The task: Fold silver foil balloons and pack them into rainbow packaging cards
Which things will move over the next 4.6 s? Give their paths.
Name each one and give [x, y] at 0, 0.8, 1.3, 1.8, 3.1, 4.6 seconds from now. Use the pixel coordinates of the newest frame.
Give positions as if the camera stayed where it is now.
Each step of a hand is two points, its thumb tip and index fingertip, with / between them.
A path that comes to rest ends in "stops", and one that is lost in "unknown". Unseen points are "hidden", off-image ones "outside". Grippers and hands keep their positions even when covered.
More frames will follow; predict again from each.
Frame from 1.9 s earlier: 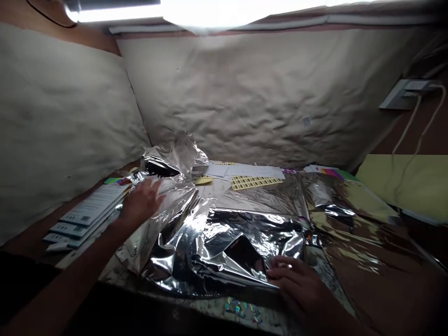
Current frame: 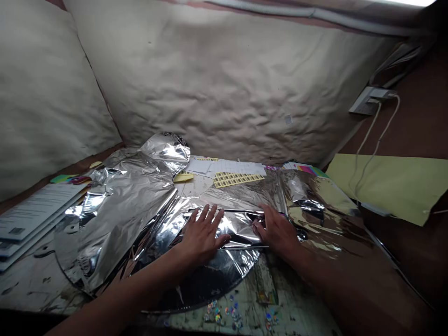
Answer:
silver foil balloon: [237, 230] [222, 254] [221, 270] [230, 250] [243, 265] [237, 261]
left hand: [228, 237]/[224, 212] [220, 243]/[227, 230] [185, 318]/[211, 296] [206, 264]/[215, 238] [226, 269]/[219, 284] [226, 263]/[231, 229]
right hand: [259, 220]/[258, 210] [257, 284]/[239, 259] [242, 306]/[229, 297] [240, 260]/[246, 232] [255, 266]/[254, 277] [240, 276]/[245, 241]

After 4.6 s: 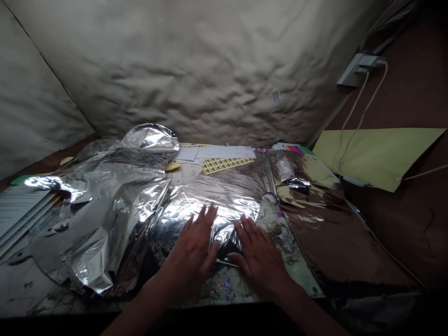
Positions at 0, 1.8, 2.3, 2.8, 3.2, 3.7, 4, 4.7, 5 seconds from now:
silver foil balloon: [227, 241] [228, 235] [234, 236] [226, 223] [230, 225] [232, 235] stops
rainbow packaging card: [293, 149] [293, 149] [293, 149] [295, 142] [316, 104] [285, 149] [297, 181] [188, 168] [193, 170]
bunch of rainbow packaging cards: hidden hidden hidden [291, 145] [316, 113] [280, 154] [264, 162] stops
right hand: [232, 254]/[235, 222] [243, 217]/[234, 203] [311, 154]/[316, 153] [306, 130]/[310, 129] [324, 105]/[327, 104] [310, 152]/[299, 148] [323, 183]/[311, 174] [221, 180]/[219, 174] [217, 183]/[213, 180]

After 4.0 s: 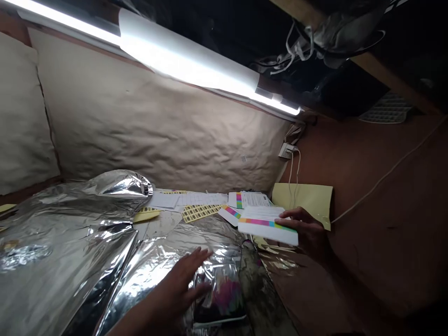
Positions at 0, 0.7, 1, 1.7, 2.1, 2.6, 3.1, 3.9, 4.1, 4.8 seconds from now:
silver foil balloon: [219, 297] [219, 296] [219, 296] [219, 296] [219, 296] outside [240, 266] [221, 241] hidden hidden
rainbow packaging card: [268, 227] [174, 217] [179, 220] [183, 246] [177, 245] [182, 260] [189, 274] [181, 254] [189, 253] [195, 289]
left hand: [210, 284]/[212, 252] [181, 234]/[180, 233] [189, 238]/[187, 237] [185, 277]/[196, 226] [184, 264]/[188, 221] [180, 290]/[189, 229] [189, 318]/[201, 243] [194, 276]/[194, 230] [197, 276]/[200, 232] [189, 239]/[183, 223]
right hand: [284, 228]/[276, 221] [208, 229]/[204, 223] [206, 232]/[200, 229] [202, 244]/[197, 244] [217, 236]/[206, 231] outside [256, 271]/[242, 262] [240, 252]/[236, 230] [217, 242]/[203, 240] [214, 246]/[207, 236]

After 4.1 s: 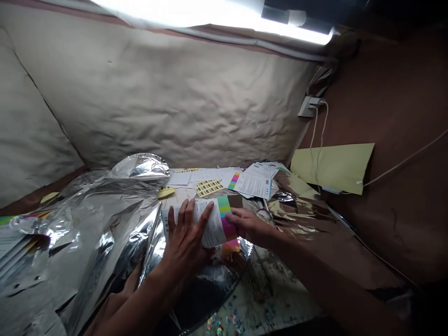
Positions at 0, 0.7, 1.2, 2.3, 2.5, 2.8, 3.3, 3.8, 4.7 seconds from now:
rainbow packaging card: [202, 224] [210, 253] [221, 286] [221, 295] [223, 298] [225, 299] [207, 281] [200, 285] [204, 270]
left hand: [213, 242]/[211, 204] [197, 211]/[193, 197] [195, 235]/[201, 234] [202, 243]/[218, 242] [205, 252]/[217, 250] [208, 254]/[210, 240] [214, 236]/[212, 229] [211, 240]/[208, 236] [210, 227]/[209, 219]
right hand: [227, 212]/[214, 212] [224, 217]/[218, 207] [224, 232]/[216, 231] [220, 249]/[220, 252] [221, 250]/[221, 251] [221, 252]/[221, 239] [218, 234]/[224, 229] [216, 232]/[209, 224] [243, 185]/[237, 179]

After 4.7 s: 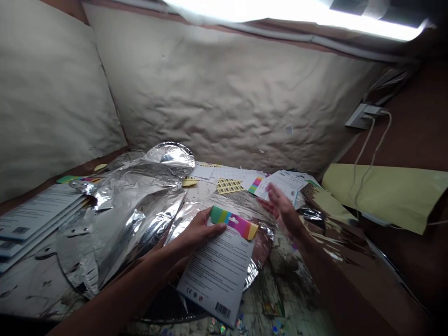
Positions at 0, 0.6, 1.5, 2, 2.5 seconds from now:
silver foil balloon: [122, 215] [122, 215] [139, 219] [136, 202] [131, 170]
rainbow packaging card: [219, 264] [125, 198] [14, 220] stops
left hand: [231, 225]/[230, 217] [128, 188]/[124, 152] [116, 178]/[110, 173] [121, 169]/[119, 169] [166, 171]/[159, 141]
right hand: [271, 191]/[264, 183] [251, 208]/[247, 200] [240, 218]/[239, 207] [249, 216]/[245, 208] [243, 179]/[236, 176]

